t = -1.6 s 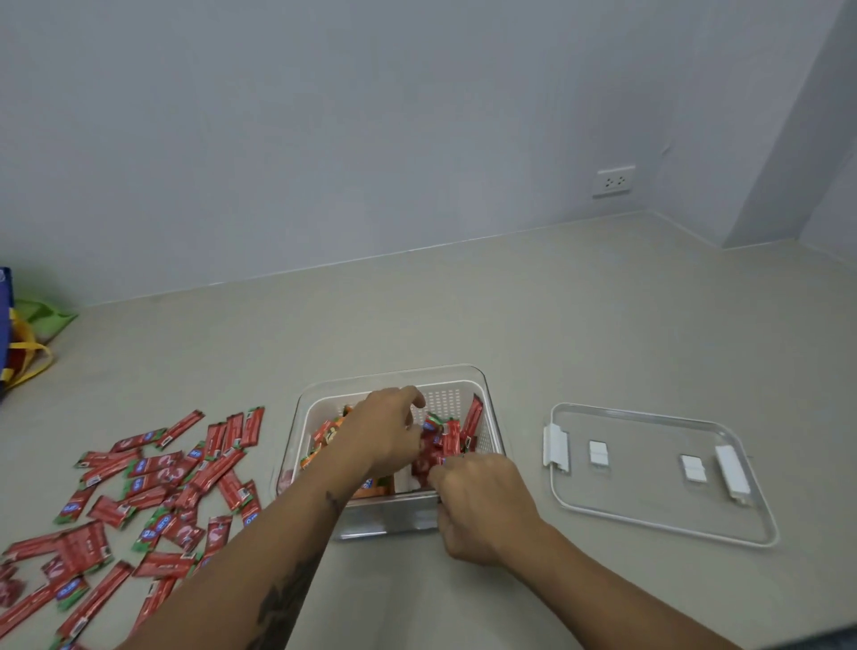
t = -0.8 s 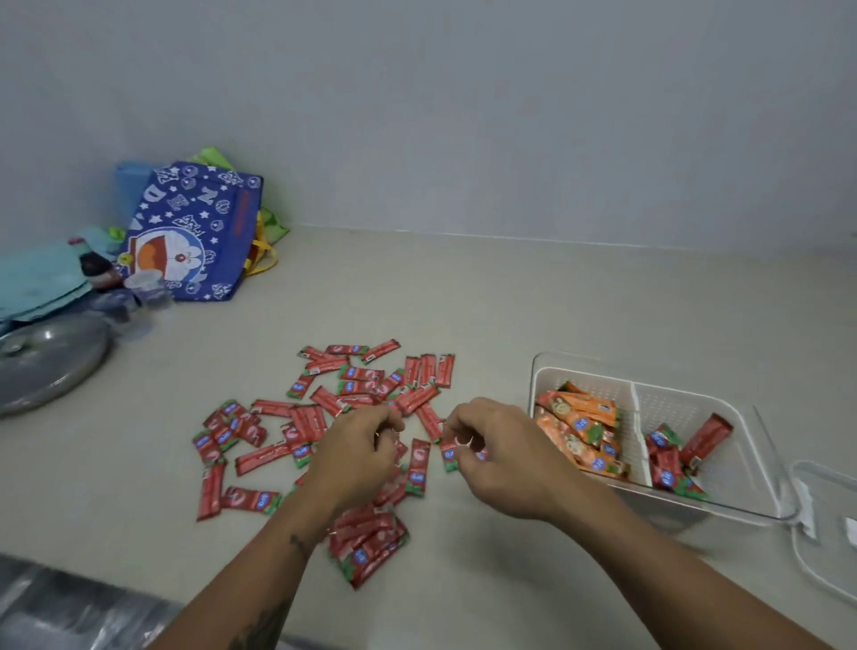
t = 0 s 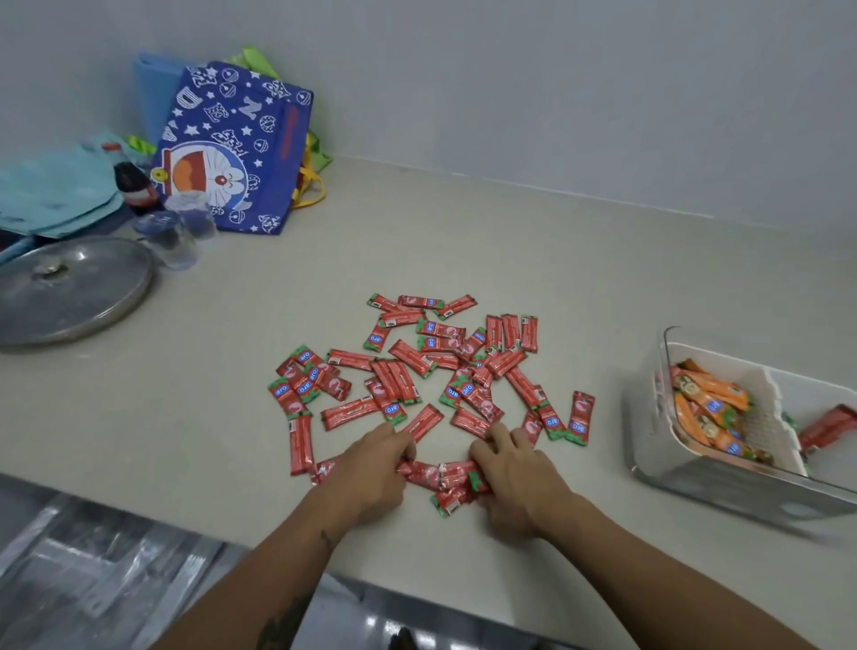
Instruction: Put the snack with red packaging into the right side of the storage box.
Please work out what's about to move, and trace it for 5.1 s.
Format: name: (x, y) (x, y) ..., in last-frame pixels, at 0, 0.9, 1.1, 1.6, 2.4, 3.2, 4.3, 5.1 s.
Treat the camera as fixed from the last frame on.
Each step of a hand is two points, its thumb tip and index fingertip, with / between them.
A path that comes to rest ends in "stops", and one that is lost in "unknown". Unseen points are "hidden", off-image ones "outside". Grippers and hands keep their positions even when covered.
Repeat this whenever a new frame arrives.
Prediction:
bunch of red snack packets: (416, 473) (434, 452) (436, 427) (439, 421) (497, 380) (795, 375) outside hidden
bunch of red snack packets: (462, 478) (516, 437) (518, 442) (513, 424) (555, 428) outside (840, 470) hidden
left hand: (404, 472)/(416, 453) (419, 453)/(430, 430) (421, 433)/(427, 415) (431, 430)/(429, 412) (487, 396)/(498, 378) (757, 386)/(759, 378) (851, 429)/(847, 400) (710, 395)/(727, 395)
right hand: (475, 494)/(473, 451) (531, 466)/(515, 427) (530, 465)/(525, 440) (529, 448)/(522, 433) (558, 441)/(543, 430) outside outside (833, 459)/(826, 451)

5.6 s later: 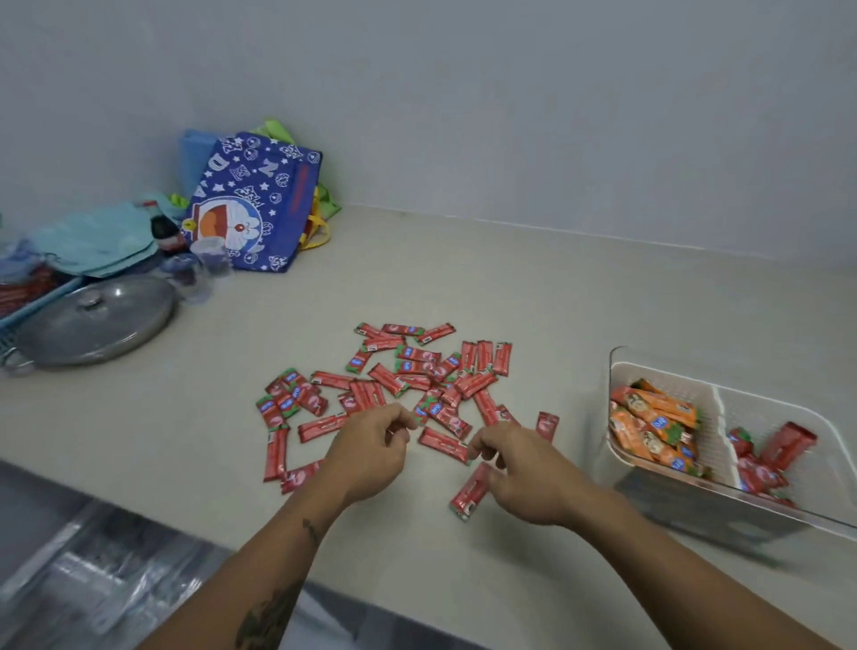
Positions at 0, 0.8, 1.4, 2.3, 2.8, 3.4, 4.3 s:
bunch of red snack packets: (285, 464) (279, 443) (323, 412) (354, 398) (363, 395) (384, 405) (389, 410)
bunch of red snack packets: (470, 492) (439, 440) (427, 457) (424, 408) (425, 429) (472, 397) (461, 415)
left hand: (401, 430)/(416, 428) (295, 443)/(287, 427) (311, 421)/(310, 405) (365, 394)/(341, 395) (363, 399)/(354, 385) (373, 410)/(362, 391) (383, 408)/(374, 396)
right hand: (487, 467)/(468, 454) (444, 458)/(444, 429) (436, 478)/(428, 446) (425, 410)/(421, 397) (426, 425)/(424, 410) (472, 408)/(464, 381) (454, 420)/(455, 390)

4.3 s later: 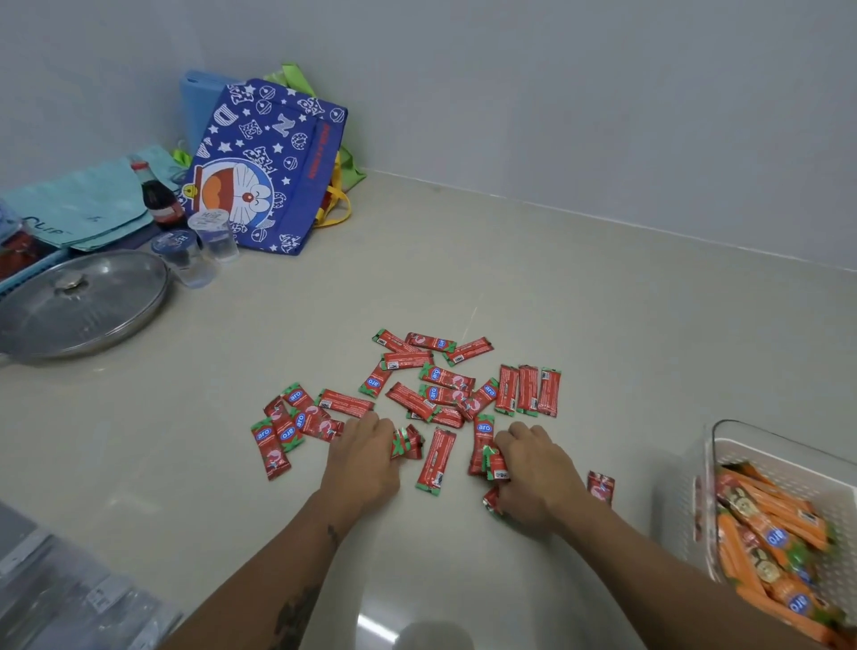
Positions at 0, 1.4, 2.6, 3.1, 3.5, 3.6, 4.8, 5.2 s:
bunch of red snack packets: (407, 444) (808, 541) outside outside outside outside hidden hidden
bunch of red snack packets: (495, 468) outside outside outside outside outside hidden hidden
bunch of red snack packets: hidden hidden hidden hidden (440, 456) (441, 454) (470, 439) (420, 383)
bunch of red snack packets: hidden hidden hidden (628, 557) (563, 489) (559, 487) (528, 466) (525, 459)
left hand: (401, 450)/(392, 432) outside outside (507, 489)/(525, 481) (440, 473)/(440, 443) (451, 471)/(442, 427) (470, 437)/(463, 434) (411, 405)/(422, 376)
right hand: (488, 477)/(490, 434) outside outside (630, 524)/(609, 511) (558, 526)/(570, 489) (551, 515)/(564, 486) (511, 476)/(530, 446) (507, 465)/(519, 443)

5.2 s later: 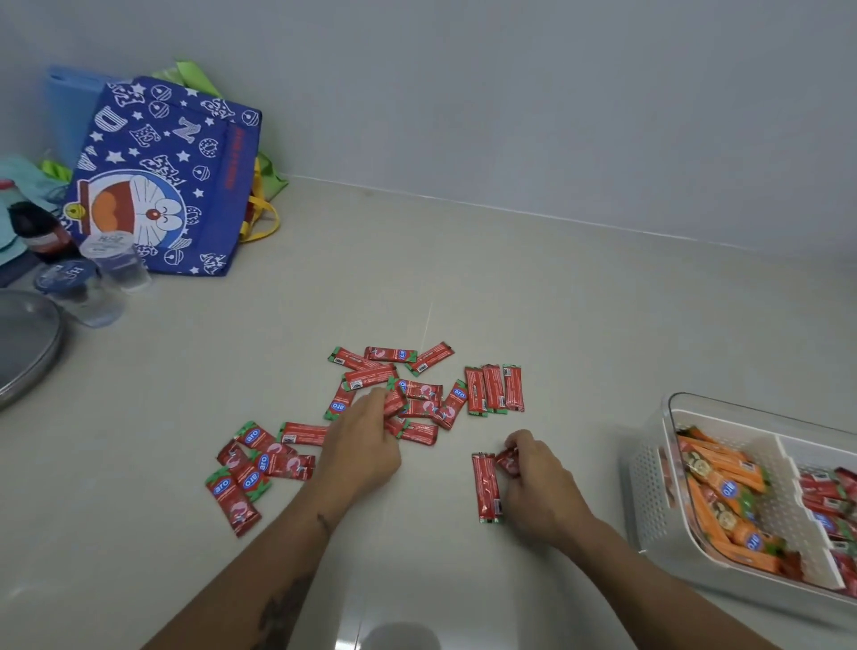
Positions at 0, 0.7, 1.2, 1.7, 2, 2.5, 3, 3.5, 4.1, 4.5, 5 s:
bunch of red snack packets: (392, 401) (396, 410) (413, 427) (415, 437) (417, 440) (583, 409) (820, 499) outside (830, 503) (830, 503) hidden
bunch of red snack packets: (508, 460) (472, 476) (519, 381) (513, 390) (530, 427) (739, 404) (851, 524) (851, 559) (851, 559) (851, 559) hidden
bunch of red snack packets: hidden hidden hidden hidden hidden hidden hidden hidden (511, 434) (511, 434) (496, 422)
left hand: (387, 425)/(393, 393) (390, 416)/(389, 405) (404, 436)/(404, 421) (396, 452)/(401, 430) (400, 452)/(408, 442) (579, 424)/(581, 411) (836, 522)/(840, 507) outside (845, 502)/outside (516, 447)/(536, 447) (388, 411)/(404, 409)
right hand: (492, 469)/(500, 445) (480, 493)/(482, 472) (516, 388)/(527, 383) (504, 409)/(525, 397) (535, 443)/(542, 446) (751, 440)/(731, 429) outside/(846, 540) outside outside (647, 474)/(637, 455) (499, 451)/(502, 423)

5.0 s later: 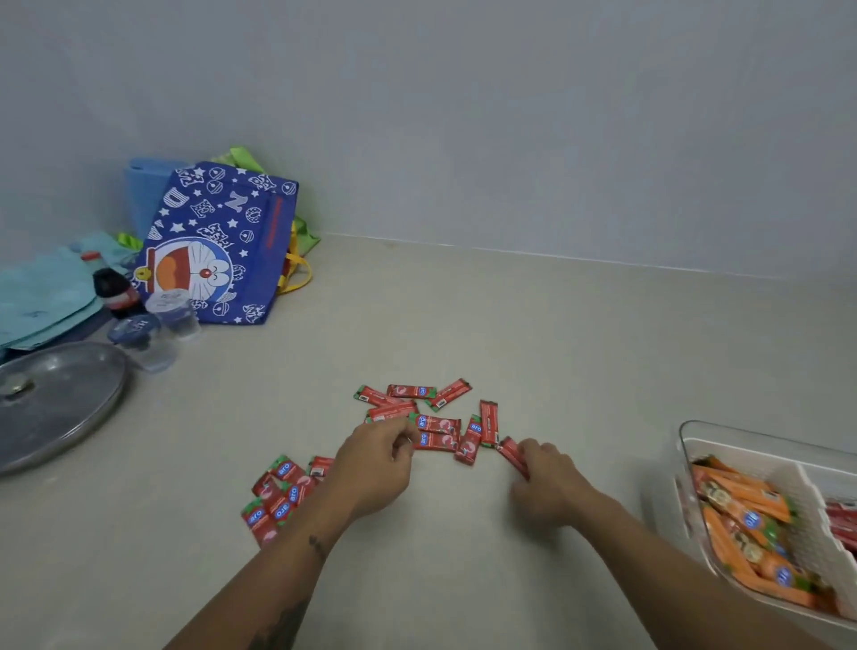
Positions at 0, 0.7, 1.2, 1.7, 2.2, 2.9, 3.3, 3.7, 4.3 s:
bunch of red snack packets: (435, 432) (444, 432) (372, 397) (371, 422) (394, 386) (381, 385) (386, 402) (407, 438) (546, 391)
bunch of red snack packets: (513, 454) (484, 411) (454, 433) (460, 404) (458, 430) (441, 399) (426, 393) (458, 429) (728, 418)
left hand: (406, 441)/(421, 440) (429, 438)/(437, 415) (365, 410)/(365, 396) (367, 432)/(356, 421) (387, 395)/(381, 381) (373, 396)/(372, 384) (373, 410)/(372, 401) (387, 452)/(386, 438) (521, 411)/(539, 415)
right hand: (516, 483)/(519, 455) (475, 415)/(501, 407) (468, 440)/(469, 422) (460, 413)/(456, 400) (459, 429)/(465, 426) (438, 401)/(441, 399) (419, 397)/(421, 384) (457, 434)/(465, 439) (722, 445)/(704, 437)

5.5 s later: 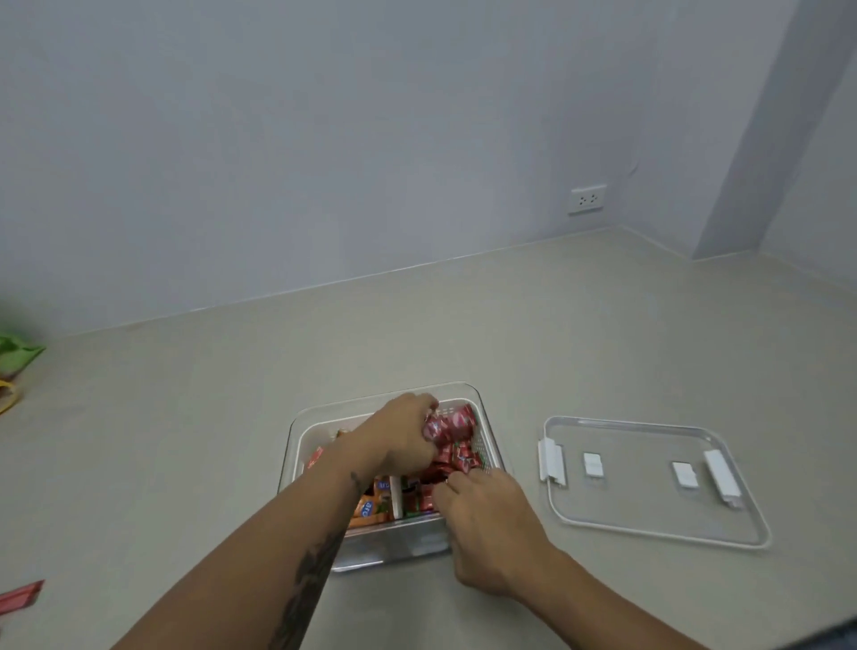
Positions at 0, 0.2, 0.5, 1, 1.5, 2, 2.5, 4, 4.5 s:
bunch of red snack packets: (449, 428) (441, 447) (430, 443) (430, 443) hidden hidden hidden hidden hidden
bunch of red snack packets: outside outside outside outside outside outside outside (288, 490) (342, 474)
bunch of red snack packets: outside outside outside outside outside outside outside (413, 438) (435, 472)
left hand: (436, 442)/(439, 404) (415, 459)/(430, 437) (365, 448)/(381, 437) (59, 580)/(91, 562) outside outside outside (276, 518)/(276, 498) (329, 491)/(335, 483)
right hand: (468, 561)/(457, 531) (463, 561)/(452, 530) (421, 513)/(415, 504) (159, 534)/(138, 540) outside outside outside (427, 448)/(413, 435) (429, 492)/(419, 465)

